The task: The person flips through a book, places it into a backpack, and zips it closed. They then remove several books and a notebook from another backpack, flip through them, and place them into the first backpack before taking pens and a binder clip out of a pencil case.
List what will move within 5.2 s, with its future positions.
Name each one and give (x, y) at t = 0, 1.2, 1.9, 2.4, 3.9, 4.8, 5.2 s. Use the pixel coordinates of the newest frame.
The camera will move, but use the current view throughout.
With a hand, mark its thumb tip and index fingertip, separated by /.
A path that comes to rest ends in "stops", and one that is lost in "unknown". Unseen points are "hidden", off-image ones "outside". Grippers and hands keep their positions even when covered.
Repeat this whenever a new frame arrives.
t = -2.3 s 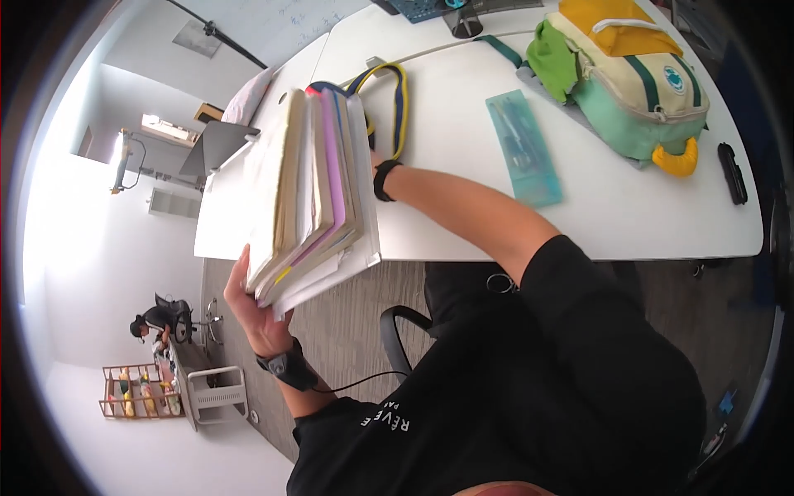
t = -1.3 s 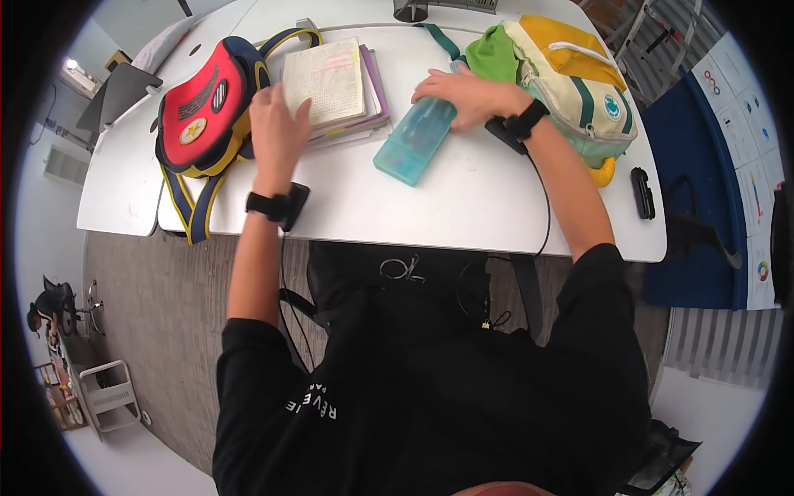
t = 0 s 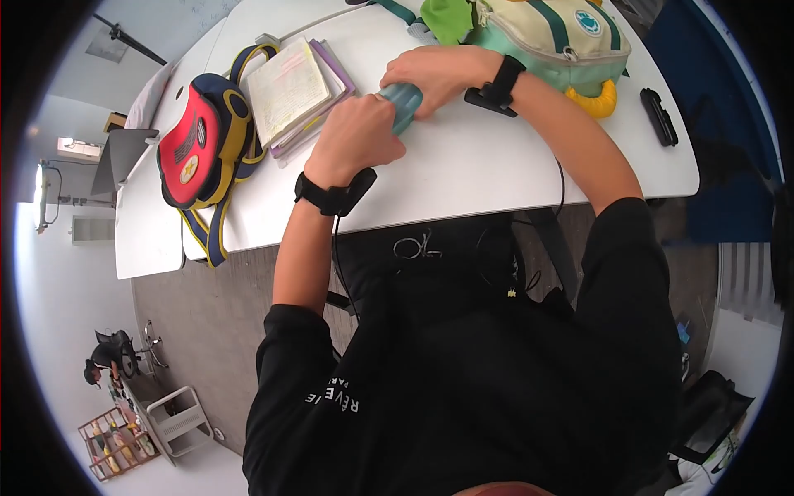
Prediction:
translucent teal pencil case: (398, 107) (375, 131) (381, 111) (407, 100) stops
bunch of pens and pencils: hidden hidden (391, 108) (415, 96) stops
left hand: (387, 141)/(373, 123) (376, 163)/(355, 117) (358, 145)/(323, 107) (390, 123)/(382, 105) (381, 123)/(377, 111) (383, 120)/(381, 110) (378, 116)/(379, 111)
right hand: (424, 110)/(394, 86) (406, 118)/(405, 120) (364, 60)/(367, 56) (369, 61)/(368, 57) (380, 59)/(377, 52) (386, 58)/(377, 52) (387, 57)/(378, 51)

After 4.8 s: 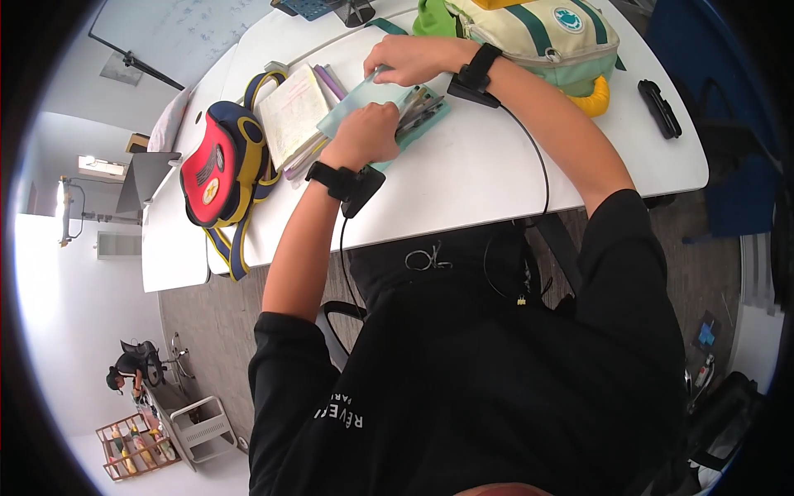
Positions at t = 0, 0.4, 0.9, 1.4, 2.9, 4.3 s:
translucent teal pencil case: (404, 117) (404, 115) (400, 119) (389, 126) stops
bunch of pens and pencils: (414, 112) (414, 110) (401, 101) (311, 142) (357, 164) (308, 76)
short wooden pencil with yellow tip: hidden hidden hidden (378, 121) (384, 127) (338, 57)
lime green pencil: hidden hidden hidden (329, 143) (374, 161) (319, 76)
magenta pencil: hidden hidden hidden hidden (369, 148) (318, 61)
left hand: (382, 140)/(381, 130) (378, 136)/(379, 131) (374, 126)/(374, 117) (338, 146)/(340, 140) (390, 167)/(393, 159) (334, 72)/(343, 63)
right hand: (378, 81)/(371, 75) (379, 80)/(372, 74) (373, 75)/(376, 75) (367, 48)/(377, 49) (379, 127)/(380, 142) (326, 43)/(320, 52)

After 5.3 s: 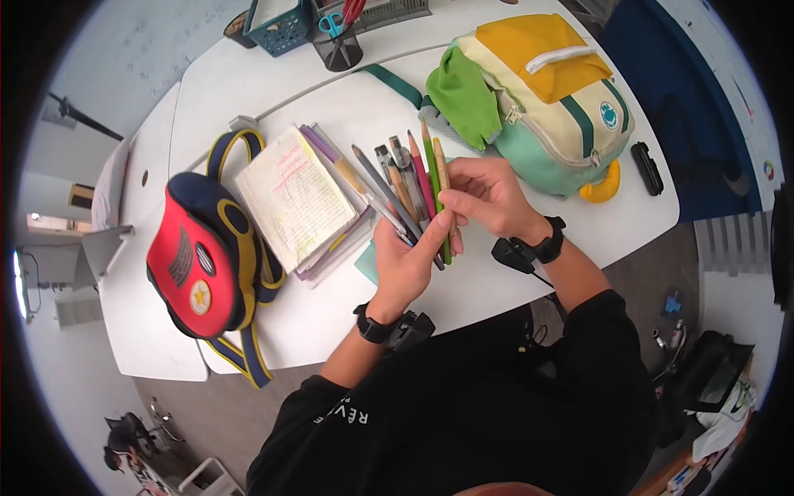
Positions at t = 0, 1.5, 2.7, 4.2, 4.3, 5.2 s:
bunch of pens and pencils: (402, 196) (360, 182) (357, 193) stops
short wooden pencil with yellow tip: (444, 186) (431, 157) (399, 162) (402, 153) (402, 152) (393, 157)
lime green pencil: (435, 188) (418, 174) (394, 172) (393, 172) (392, 171) (388, 165)
magenta pencil: (423, 184) (383, 175) (376, 180) (377, 182) (377, 180) (386, 193)
left hand: (446, 211)/(447, 198) (398, 200)/(396, 189) (387, 202)/(388, 184) (390, 206)/(390, 192) stops
right hand: (445, 197)/(435, 193) (426, 160)/(414, 158) (395, 156)/(382, 158) (404, 162)/(380, 142) (400, 166)/(377, 148) (388, 181)/(380, 178)

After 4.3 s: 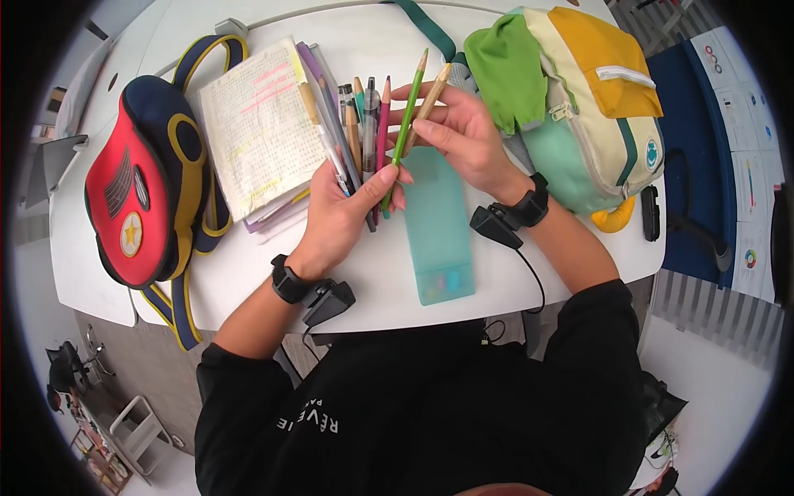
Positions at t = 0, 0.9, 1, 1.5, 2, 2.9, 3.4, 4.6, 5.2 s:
bunch of pens and pencils: (352, 141) (356, 141) (353, 143) (354, 143) (351, 150) (428, 202) (405, 187) (267, 130) (342, 140)
short wooden pencil with yellow tip: (429, 104) (416, 108) (425, 98) (509, 57) (446, 106) (325, 90) (313, 45) (325, 11) (413, 106)
lime green pencil: (407, 124) (404, 115) (411, 106) (488, 60) (433, 105) (299, 108) (290, 57) (329, 32) (404, 126)
magenta pencil: (383, 130) (389, 150) (395, 139) (455, 105) (423, 121) (301, 118) (292, 68) (311, 24) (396, 99)
teal pencil: (367, 131) (371, 134) (368, 135) (369, 132) (367, 139) hidden hidden (311, 136) (370, 156)
clear pen with gray grip: (370, 136) (377, 134) (373, 135) (374, 136) (372, 139) hidden hidden (284, 110) (361, 130)
left hand: (393, 168)/(394, 150) (396, 168)/(393, 153) (395, 166)/(394, 152) (395, 170)/(393, 154) (395, 171)/(391, 152) (427, 246)/(420, 210) (409, 231)/(396, 201) (323, 137)/(321, 119) (381, 161)/(388, 138)
right hand: (420, 122)/(396, 90) (398, 136)/(387, 128) (408, 120)/(393, 113) (494, 66)/(468, 47) (430, 139)/(412, 127) (327, 99)/(352, 85) (314, 63)/(338, 56) (310, 20)/(298, 46) (392, 117)/(377, 111)

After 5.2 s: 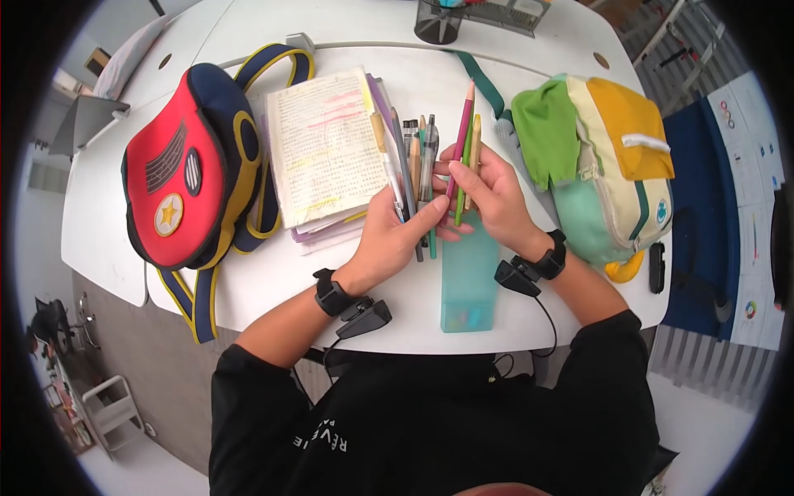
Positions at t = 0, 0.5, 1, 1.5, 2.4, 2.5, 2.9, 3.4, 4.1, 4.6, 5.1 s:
bunch of pens and pencils: (409, 174) (426, 177) (424, 179) (413, 176) (401, 175) (403, 174) (406, 169) (425, 183) (440, 193) (406, 173) (408, 175)
short wooden pencil with yellow tip: (474, 155) (475, 168) (471, 199) (497, 186) (501, 171) (495, 177) (495, 178) (523, 171) (515, 175) hidden hidden
lime green pencil: (464, 171) (468, 169) (466, 178) (501, 165) (499, 149) (493, 154) (492, 150) hidden hidden hidden hidden
magenta pencil: (460, 146) (455, 169) (461, 164) (494, 164) (494, 147) (486, 153) (486, 151) (521, 146) (514, 148) (526, 155) (523, 160)
teal pencil: (432, 192) (443, 216) (443, 216) (485, 164) (488, 144) (481, 151) (479, 151) (514, 143) (507, 145) (519, 154) (516, 159)
clear pen with gray grip: (428, 167) (441, 174) (446, 177) (428, 171) (420, 173) (421, 171) (425, 164) (447, 175) (466, 193) (479, 198) (480, 206)
left hand: (443, 198)/(448, 179) (451, 199)/(458, 196) (455, 208)/(459, 202) (442, 198)/(441, 187) (437, 198)/(433, 182) (439, 195)/(438, 181) (431, 188)/(443, 177) (447, 202)/(453, 189) (463, 221)/(466, 208) (427, 186)/(439, 180) (428, 189)/(440, 183)
right hand: (457, 161)/(442, 153) (460, 192)/(449, 179) (457, 181)/(447, 188) (507, 151)/(489, 136) (490, 163)/(468, 142) (488, 165)/(462, 142) (485, 168)/(457, 144) (494, 172)/(478, 175) (475, 178)/(466, 167) (502, 158)/(480, 136) (496, 165)/(479, 141)

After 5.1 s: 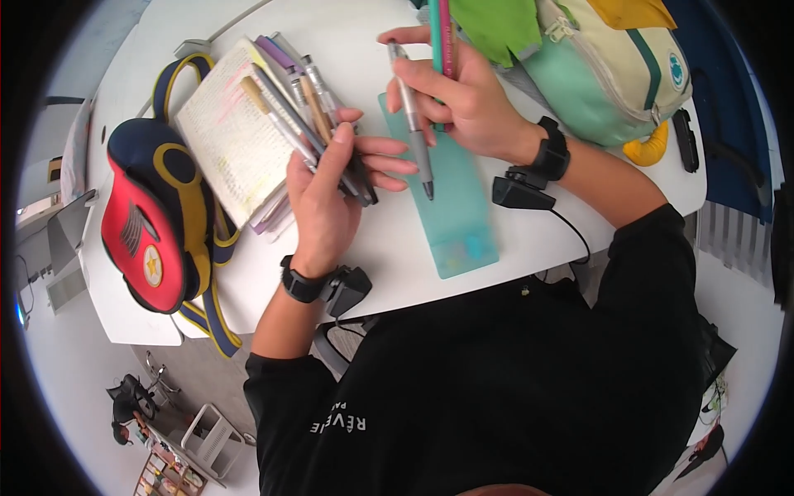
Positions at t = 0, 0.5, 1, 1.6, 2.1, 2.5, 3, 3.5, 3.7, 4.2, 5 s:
bunch of pens and pencils: (310, 124) (316, 128) (314, 128) (330, 127) (360, 131) (365, 135) (364, 133) (374, 139) stops
magenta pencil: (445, 40) (444, 37) (444, 42) (443, 33) (426, 44) (430, 32) (431, 28) (428, 27) (431, 33) (432, 42) (426, 37)
teal pencil: (435, 42) (434, 38) (433, 38) (418, 6) (395, 49) (403, 44) (406, 40) (403, 42) (404, 45) (405, 51) (395, 43)
clear pen with gray grip: (412, 120) (420, 127) (429, 108) (434, 69) (422, 73) (426, 70) (428, 68) (427, 69) (428, 70) (426, 71) (420, 69)
left hand: (337, 128)/(359, 111) (339, 128)/(361, 114) (332, 126)/(361, 111) (345, 130)/(375, 112) (376, 144)/(403, 133) (364, 145)/(409, 138) (365, 143)/(407, 140) (381, 149)/(419, 147) (395, 157)/(438, 149) (387, 150)/(427, 125) (391, 150)/(436, 134)
right hand: (403, 62)/(379, 43) (403, 66)/(376, 54) (411, 53)/(396, 83) (400, 57)/(390, 89) (377, 111)/(376, 109) (378, 107)/(386, 114) (380, 107)/(381, 109) (382, 108)/(392, 117) (380, 107)/(393, 114) (386, 99)/(374, 99) (378, 117)/(382, 112)

